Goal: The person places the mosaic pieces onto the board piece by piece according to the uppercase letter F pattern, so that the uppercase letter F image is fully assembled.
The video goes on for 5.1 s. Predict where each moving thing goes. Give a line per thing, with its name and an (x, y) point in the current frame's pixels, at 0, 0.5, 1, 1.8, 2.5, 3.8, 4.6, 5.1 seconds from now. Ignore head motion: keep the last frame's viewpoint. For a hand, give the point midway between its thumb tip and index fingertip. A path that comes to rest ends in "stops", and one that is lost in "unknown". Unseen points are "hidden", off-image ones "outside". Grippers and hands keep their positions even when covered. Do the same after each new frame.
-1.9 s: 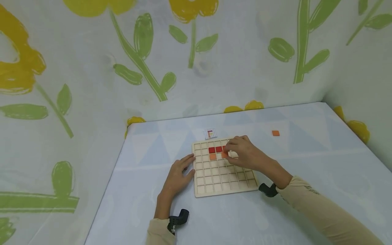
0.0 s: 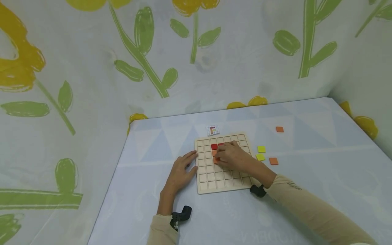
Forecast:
orange square tile: (273, 161) (273, 161) (273, 161) (273, 161) (273, 161) (255, 157) (237, 161) (229, 164)
right hand: (216, 163) (235, 154) (260, 153) (271, 161) (273, 163) (255, 159) (236, 165) (227, 168)

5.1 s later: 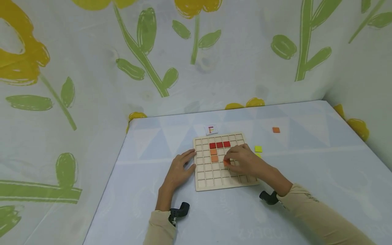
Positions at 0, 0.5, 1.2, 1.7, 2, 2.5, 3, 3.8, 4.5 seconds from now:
orange square tile: (227, 163) (218, 165) stops
orange square tile: (276, 130) (276, 130) (276, 130) (276, 130) (276, 130) (276, 130) (275, 130) (275, 131) (267, 136)
right hand: (225, 166) (216, 168) (214, 169) (222, 165) (234, 156) (254, 142) (268, 134) (274, 133) (266, 138)

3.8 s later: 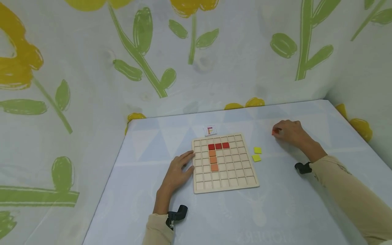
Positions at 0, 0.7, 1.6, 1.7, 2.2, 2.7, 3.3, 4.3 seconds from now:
orange square tile: (275, 131) (266, 137) (249, 151) (246, 152) (232, 161) (221, 167) (216, 176) (215, 175)
right hand: (274, 134) (265, 140) (248, 155) (246, 156) (231, 165) (220, 172) (214, 177) (225, 170)

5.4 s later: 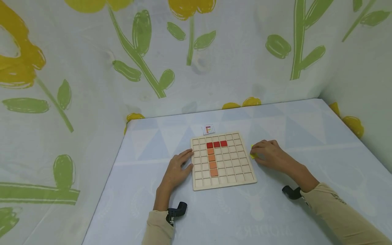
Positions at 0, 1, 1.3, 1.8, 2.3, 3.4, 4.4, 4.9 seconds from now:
yellow square tile: (253, 155) (244, 150) (241, 151) (234, 151) (230, 154) (219, 158) stops
right hand: (253, 158) (245, 153) (241, 152) (234, 153) (230, 156) (219, 159) (236, 152) (253, 148)

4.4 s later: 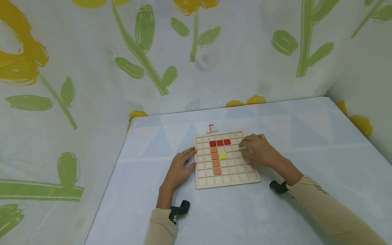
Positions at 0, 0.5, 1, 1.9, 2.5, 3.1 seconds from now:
yellow square tile: (258, 147) (258, 147) (259, 146) (247, 149) (235, 152) (229, 155)
right hand: (240, 150) (257, 147) (260, 148) (247, 151) (235, 154) (230, 157)

